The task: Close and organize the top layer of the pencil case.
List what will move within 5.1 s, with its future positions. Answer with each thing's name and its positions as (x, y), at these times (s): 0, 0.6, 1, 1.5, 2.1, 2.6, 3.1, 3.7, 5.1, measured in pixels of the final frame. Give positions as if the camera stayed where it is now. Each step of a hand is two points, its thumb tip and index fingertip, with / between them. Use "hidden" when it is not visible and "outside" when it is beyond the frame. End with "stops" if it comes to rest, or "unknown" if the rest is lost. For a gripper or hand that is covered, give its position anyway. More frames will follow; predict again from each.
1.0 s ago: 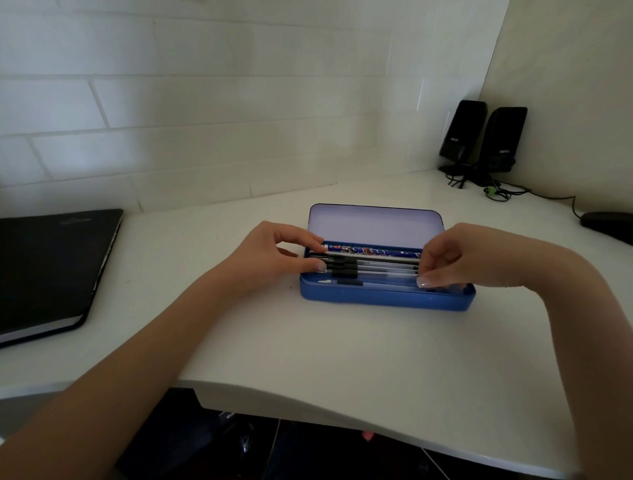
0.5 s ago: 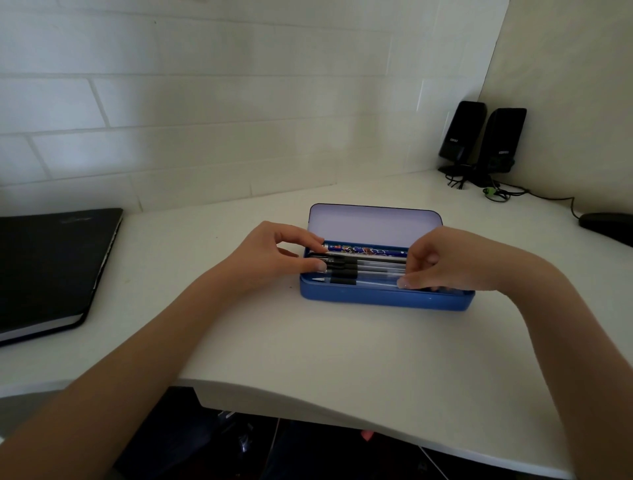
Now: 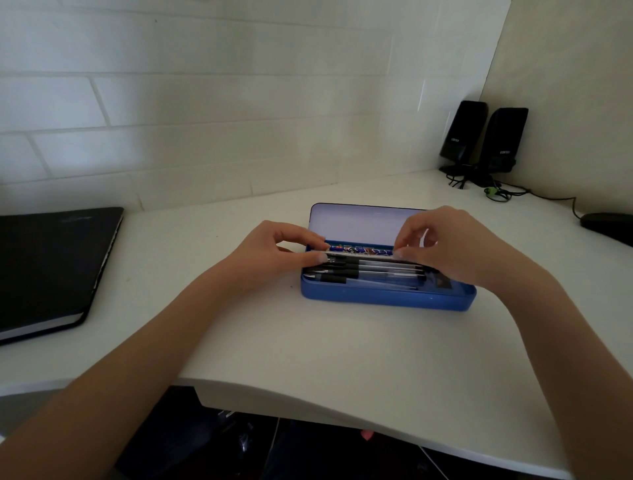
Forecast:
blue tin pencil case with printed lid: (384, 265) (384, 265) (384, 265) (384, 265) (384, 265) (385, 252) (385, 253) (386, 259) (380, 274)
left hand: (324, 255)/(329, 247) (322, 246)/(326, 249) (316, 235)/(327, 247) (316, 228)/(322, 249) (298, 224)/(305, 220) (293, 219)/(300, 213) (308, 257)/(314, 221) (307, 258)/(318, 230) (322, 266)/(325, 239)
right hand: (389, 250)/(396, 255) (396, 254)/(396, 258) (398, 251)/(387, 253) (384, 262)/(376, 263) (431, 230)/(439, 214) (452, 187)/(444, 193) (454, 190)/(442, 194) (437, 200)/(434, 220) (394, 243)/(386, 235)

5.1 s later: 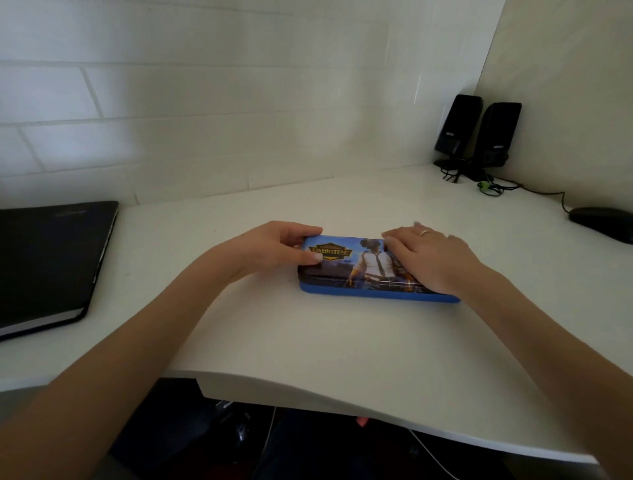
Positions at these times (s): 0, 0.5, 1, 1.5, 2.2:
left hand: (321, 259)/(323, 232) (319, 252)/(316, 227) (332, 235)/(332, 215) (325, 211)/(342, 214) (371, 280)/(365, 229)
right hand: (391, 237)/(383, 229) (390, 238)/(388, 225) (380, 235)/(382, 221) (472, 195)/(474, 185) (382, 248)/(387, 226)

